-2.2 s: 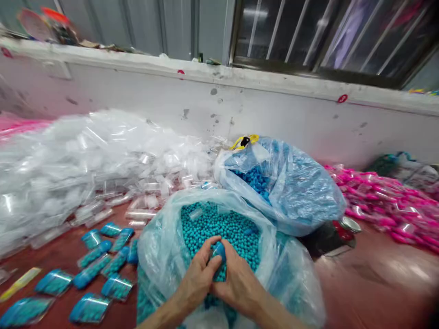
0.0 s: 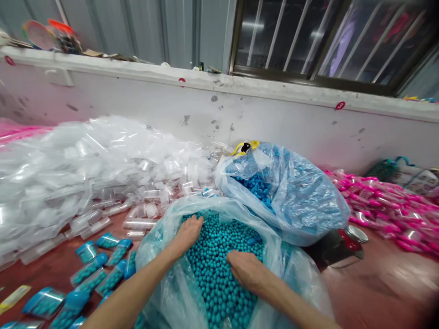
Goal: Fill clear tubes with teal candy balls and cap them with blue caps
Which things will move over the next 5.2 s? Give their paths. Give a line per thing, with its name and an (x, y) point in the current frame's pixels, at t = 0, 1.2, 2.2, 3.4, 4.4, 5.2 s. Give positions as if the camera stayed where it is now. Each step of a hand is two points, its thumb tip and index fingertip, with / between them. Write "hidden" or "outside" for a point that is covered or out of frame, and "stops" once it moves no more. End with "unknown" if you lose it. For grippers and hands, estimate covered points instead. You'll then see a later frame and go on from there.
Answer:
clear candy tube: (192, 219) hidden (230, 250) (220, 261) (215, 270) (217, 278)
blue cap: hidden hidden hidden hidden (221, 256) (221, 267)
right hand: (236, 268)/(230, 270) (259, 259)/(253, 259) (252, 262)/(246, 259) (242, 261)/(235, 262) (227, 257)/(229, 267) (230, 273)/(234, 283)

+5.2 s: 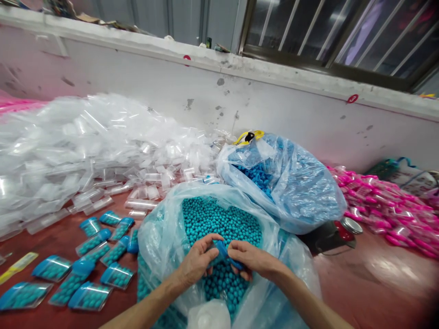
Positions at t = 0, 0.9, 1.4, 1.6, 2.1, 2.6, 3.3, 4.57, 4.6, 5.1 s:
clear candy tube: (215, 256) (216, 258) (215, 261) (213, 258) (215, 257) (218, 261) (216, 262) (169, 248) (156, 245) (119, 232)
blue cap: (219, 247) (219, 248) (219, 252) (216, 248) (215, 246) (217, 248) (215, 249) (172, 241) (159, 238) (123, 224)
left hand: (221, 248)/(223, 241) (222, 253)/(221, 237) (220, 255)/(221, 245) (219, 252)/(218, 243) (221, 251)/(220, 234) (226, 250)/(224, 247) (224, 248)/(222, 250) (174, 245)/(179, 234) (162, 243)/(167, 231) (131, 237)/(139, 226)
right hand: (228, 253)/(231, 261) (224, 250)/(226, 264) (224, 255)/(231, 266) (229, 244)/(229, 246) (210, 291)/(218, 233) (209, 285)/(216, 241) (206, 282)/(213, 240) (206, 280)/(203, 242) (208, 277)/(205, 242) (212, 277)/(206, 256)

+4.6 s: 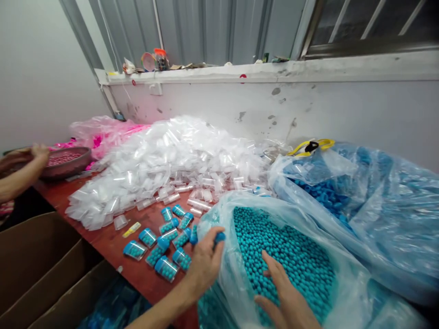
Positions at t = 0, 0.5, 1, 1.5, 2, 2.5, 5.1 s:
clear candy tube with blue cap: (157, 251) (157, 251) (130, 283) hidden hidden hidden hidden
clear candy tube: (217, 243) (186, 223) hidden hidden hidden hidden hidden
blue cap: (219, 238) (188, 217) hidden hidden hidden hidden hidden
clear candy tube with blue cap: (134, 250) (134, 250) (134, 250) (105, 262) (107, 258) hidden hidden
clear candy tube with blue cap: (166, 269) (166, 269) (158, 297) hidden hidden hidden hidden
clear candy tube with blue cap: (182, 260) (182, 260) (178, 283) hidden hidden hidden hidden
clear candy tube with blue cap: (169, 226) (169, 226) (154, 246) hidden hidden hidden hidden
clear candy tube with blue cap: (194, 235) (194, 235) (194, 235) (194, 235) (166, 259) hidden hidden
left hand: (222, 243)/(226, 233) (193, 229)/(198, 222) (177, 257)/(184, 245) (138, 257)/(139, 242) (171, 226)/(173, 220) (130, 252)/(135, 238) (208, 229)/(207, 220)
right hand: (263, 296)/(260, 256) (267, 299)/(259, 272) unknown

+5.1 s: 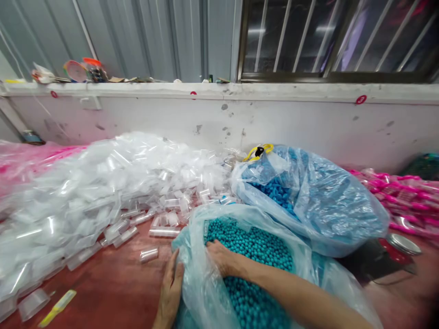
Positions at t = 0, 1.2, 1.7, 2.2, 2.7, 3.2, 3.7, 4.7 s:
plastic bag of teal candy balls: (247, 270) (240, 271) (239, 275) (238, 279) (237, 277) (230, 268) (225, 243) (232, 259)
right hand: (203, 274)/(204, 269) (232, 237)/(224, 227) unknown

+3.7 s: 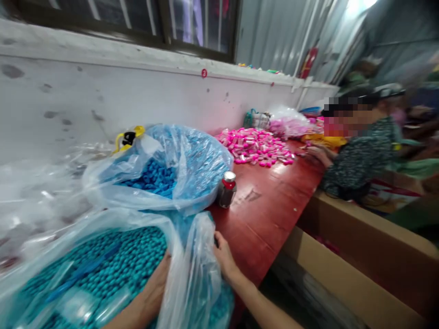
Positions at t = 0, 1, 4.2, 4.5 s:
plastic bag of teal candy balls: (110, 279) (129, 293) stops
handful of blue caps: hidden hidden (124, 188) (118, 233)
left hand: (189, 265)/(196, 262) (160, 313)/(165, 290) (116, 188)/(117, 183) (104, 244)/(105, 238)
right hand: (208, 240)/(206, 234) (173, 275)/(159, 274) (131, 177)/(132, 180) (120, 231)/(122, 224)

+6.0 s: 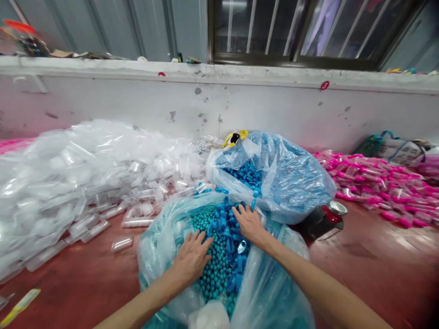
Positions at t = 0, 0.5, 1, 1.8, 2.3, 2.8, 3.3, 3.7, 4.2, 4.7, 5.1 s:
handful of blue caps: (232, 233) (233, 222) stops
clear candy tube: hidden hidden (205, 256) (211, 268) (216, 251) (224, 250) (218, 254) (213, 252) (217, 248) (216, 251) (214, 246)
left hand: (207, 255)/(214, 241) (198, 266)/(210, 249) (194, 265)/(203, 252) (215, 255)/(214, 252) (221, 252)/(217, 246) (227, 241)/(225, 234) (223, 243)/(220, 238) (221, 255)/(216, 254) (217, 243)/(217, 240) (224, 246)/(219, 248) (219, 240)/(216, 239)
right hand: (240, 223)/(233, 207) (237, 248)/(236, 252) (228, 240)/(226, 242) (212, 262)/(210, 287) (232, 248)/(234, 259) (235, 252)/(233, 253) (221, 247)/(223, 245) (232, 241)/(231, 245) (232, 248)/(223, 240) (236, 241)/(234, 240) (238, 242)/(238, 243)

